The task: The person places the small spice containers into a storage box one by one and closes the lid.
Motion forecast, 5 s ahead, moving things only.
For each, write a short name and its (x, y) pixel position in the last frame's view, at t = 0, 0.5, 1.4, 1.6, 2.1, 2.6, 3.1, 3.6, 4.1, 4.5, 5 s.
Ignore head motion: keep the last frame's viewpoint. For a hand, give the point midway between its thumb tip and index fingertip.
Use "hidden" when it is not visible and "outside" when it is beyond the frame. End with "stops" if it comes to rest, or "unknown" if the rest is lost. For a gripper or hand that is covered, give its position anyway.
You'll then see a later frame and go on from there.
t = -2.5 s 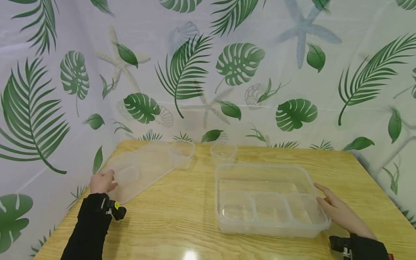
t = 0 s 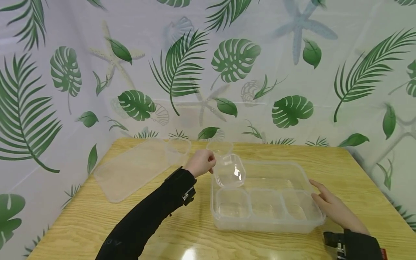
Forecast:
small clear plastic container: (229, 171) (230, 174) (231, 176) (232, 176) (237, 176) (254, 176) (274, 177) (282, 178) (289, 178) stops
left hand: (221, 160) (221, 162) (225, 163) (226, 164) (234, 169) (249, 172) (270, 173) (278, 173) (283, 177) (283, 177) (259, 168)

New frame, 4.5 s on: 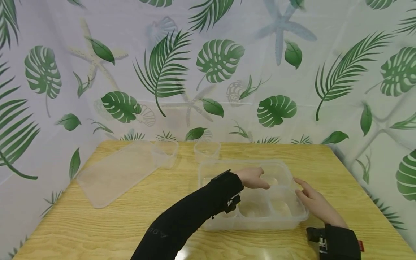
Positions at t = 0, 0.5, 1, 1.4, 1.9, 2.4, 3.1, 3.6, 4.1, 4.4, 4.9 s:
small clear plastic container: (207, 152) (207, 152) (207, 152) (207, 152) (208, 151) (202, 153) (196, 152) (207, 142) (225, 160) (228, 170) (224, 176)
left hand: (269, 175) (244, 167) (212, 153) (210, 153) (210, 155) (207, 158) (203, 158) (215, 150) (226, 167) (230, 174) (232, 177)

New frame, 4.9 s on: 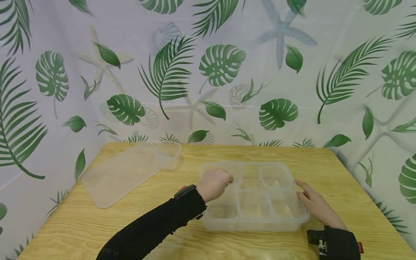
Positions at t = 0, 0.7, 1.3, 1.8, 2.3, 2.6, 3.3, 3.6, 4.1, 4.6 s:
small clear plastic container: (226, 177) (224, 177) (223, 178) (229, 177) (241, 177) (243, 178) (246, 177) stops
left hand: (234, 179) (233, 184) (221, 187) (230, 191) (239, 195) (242, 191) (244, 190) (243, 190) (230, 170) (196, 149)

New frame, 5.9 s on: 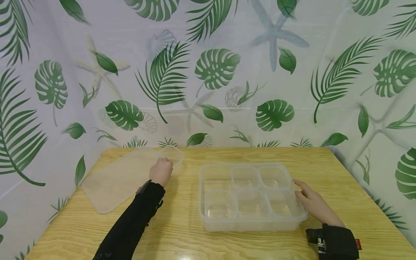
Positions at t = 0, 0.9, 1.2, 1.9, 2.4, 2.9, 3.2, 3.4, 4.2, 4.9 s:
small clear plastic container: (170, 160) (179, 154) (196, 151) (214, 169) (216, 178) stops
translucent rectangular box lid: (122, 179) (122, 179) (122, 179) (122, 179) (122, 179) (122, 179) (122, 179) (122, 179) (122, 179) (132, 186)
left hand: (181, 166) (187, 158) (197, 160) (213, 175) (214, 181) (215, 184) (215, 184) (216, 184) (153, 187) (157, 197)

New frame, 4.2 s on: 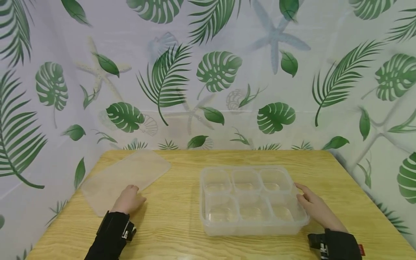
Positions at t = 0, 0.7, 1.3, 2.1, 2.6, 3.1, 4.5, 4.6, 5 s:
translucent rectangular box lid: (124, 182) (133, 189) (135, 186) (137, 134) (166, 132) (173, 141) (260, 176) (258, 179) (254, 188)
left hand: (153, 189) (157, 199) (155, 184) (149, 168) (170, 171) (182, 171) (208, 177) (208, 180) (210, 192)
right hand: (292, 183) (293, 183) (294, 183) (280, 173) (243, 171) (242, 168) (314, 162) (310, 165) (299, 178)

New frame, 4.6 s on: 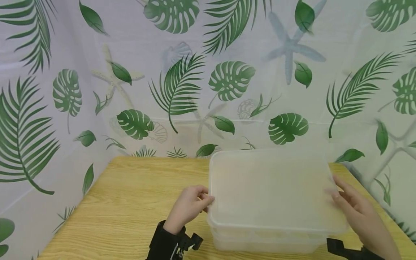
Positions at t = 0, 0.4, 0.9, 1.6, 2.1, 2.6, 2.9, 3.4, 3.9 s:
translucent rectangular box lid: (274, 192) (268, 201) (265, 208) stops
left hand: (220, 191) (221, 202) (220, 206) (220, 199) (224, 185) (224, 186) (222, 187) (224, 188) (229, 212)
right hand: (328, 178) (314, 191) (308, 198) (307, 199) (302, 188) (292, 185) (290, 187) (290, 189) (301, 207)

